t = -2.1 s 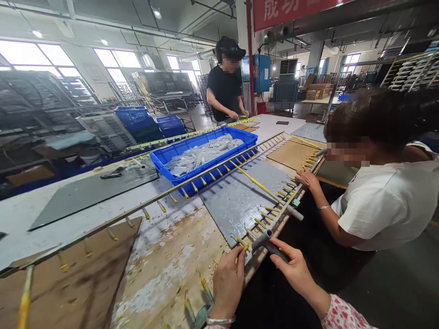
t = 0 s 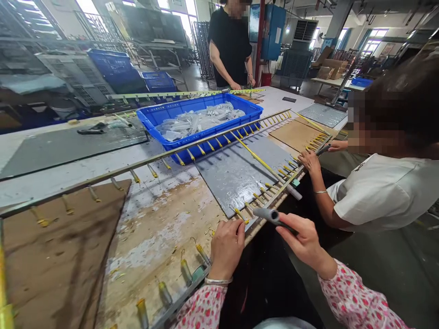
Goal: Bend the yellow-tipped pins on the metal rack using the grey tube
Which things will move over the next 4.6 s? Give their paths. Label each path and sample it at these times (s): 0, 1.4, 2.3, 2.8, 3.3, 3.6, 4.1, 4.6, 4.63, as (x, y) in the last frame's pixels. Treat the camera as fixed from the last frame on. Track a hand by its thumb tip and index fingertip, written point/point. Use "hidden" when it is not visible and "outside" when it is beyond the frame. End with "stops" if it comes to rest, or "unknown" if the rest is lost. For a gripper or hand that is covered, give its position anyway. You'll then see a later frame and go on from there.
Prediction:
grey tube tool: (271, 216) (279, 208) (277, 213) (263, 220) (277, 218) (265, 220) (278, 216) (274, 210) (275, 211)

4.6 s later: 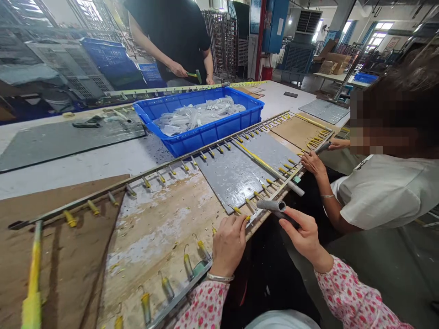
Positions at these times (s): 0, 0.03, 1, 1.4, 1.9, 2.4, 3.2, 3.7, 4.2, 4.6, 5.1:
grey tube tool: (276, 207) (276, 208) (273, 208) (279, 208) (262, 212) (267, 211) (289, 194) (292, 197) (267, 203) (265, 205) (276, 194)
left hand: (245, 221)/(247, 219) (245, 221)/(248, 219) (246, 223)/(248, 221) (246, 223)/(248, 221) (244, 222)/(246, 218) (235, 238)/(236, 227) (252, 207)/(254, 208) (254, 209)/(254, 213) (255, 209)/(256, 211) stops
right hand: (281, 220)/(277, 210) (280, 220)/(275, 209) (280, 221)/(274, 209) (281, 222)/(275, 209) (275, 221)/(268, 209) (275, 221)/(270, 209) (292, 211)/(290, 198) (292, 213)/(285, 200) (283, 212)/(275, 201) (281, 212)/(272, 202) (283, 209)/(276, 197)

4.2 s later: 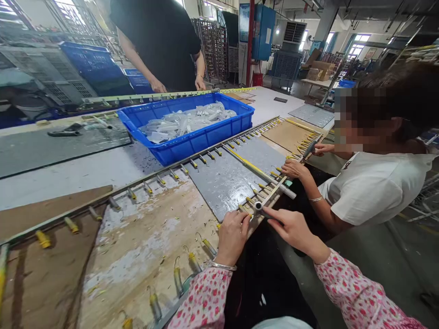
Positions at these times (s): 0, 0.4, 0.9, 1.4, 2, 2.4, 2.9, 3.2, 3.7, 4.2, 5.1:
grey tube tool: (259, 209) (257, 211) (268, 199) (255, 212) (273, 199) (274, 202) (260, 209) (259, 214) (275, 199) (262, 206) (277, 192)
right hand: (275, 218)/(267, 206) (273, 218)/(264, 208) (275, 215)/(267, 203) (271, 218)/(263, 207) (275, 214)/(268, 201) (276, 216)/(268, 203) (274, 217)/(267, 206) (274, 218)/(267, 207) (279, 214)/(273, 202) (276, 213)/(269, 203) (278, 208)/(272, 197)

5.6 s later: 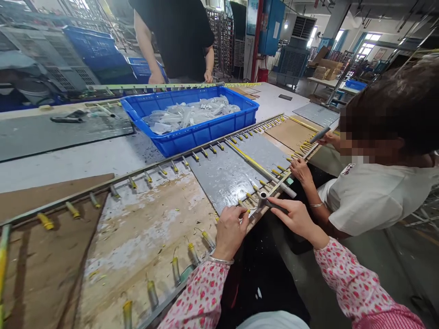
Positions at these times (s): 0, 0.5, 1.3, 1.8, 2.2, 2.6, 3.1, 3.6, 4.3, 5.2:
grey tube tool: (263, 199) (278, 195) (258, 207) (264, 204) (271, 196) (277, 191) (272, 196) (259, 206) (257, 206) (271, 199)
right hand: (275, 209)/(269, 197) (279, 210)/(273, 198) (275, 213)/(268, 202) (275, 212)/(268, 200) (278, 210)/(271, 197) (282, 207)/(277, 194) (277, 210)/(271, 198) (272, 213)/(266, 201) (270, 213)/(263, 201) (276, 211)/(270, 198)

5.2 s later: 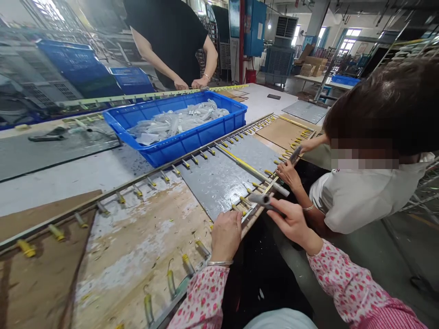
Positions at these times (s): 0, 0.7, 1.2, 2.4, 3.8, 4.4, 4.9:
grey tube tool: (263, 200) (253, 210) (269, 194) (260, 198) (263, 193) (270, 185) (255, 199)
left hand: (240, 212)/(239, 219) (240, 213)/(239, 220) (226, 212)/(216, 205) (247, 204)/(249, 206) stops
right hand: (269, 211)/(262, 200) (264, 214)/(257, 203) (275, 207)/(271, 196) (272, 206)/(265, 196) (273, 204)/(266, 192) (274, 202)/(268, 189) (269, 204)/(262, 194)

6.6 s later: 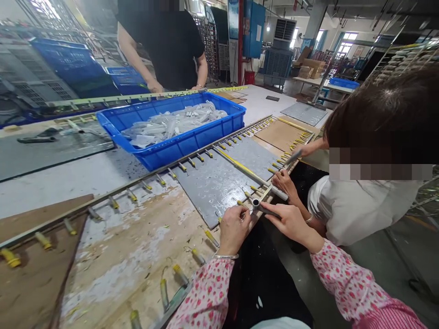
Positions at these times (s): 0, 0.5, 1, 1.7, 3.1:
grey tube tool: (256, 206) (268, 192) (270, 191) (255, 205) (272, 193)
right hand: (270, 213)/(262, 202) (274, 206)/(270, 193) (276, 204)/(273, 192) (268, 213)/(261, 200) (276, 207)/(272, 194)

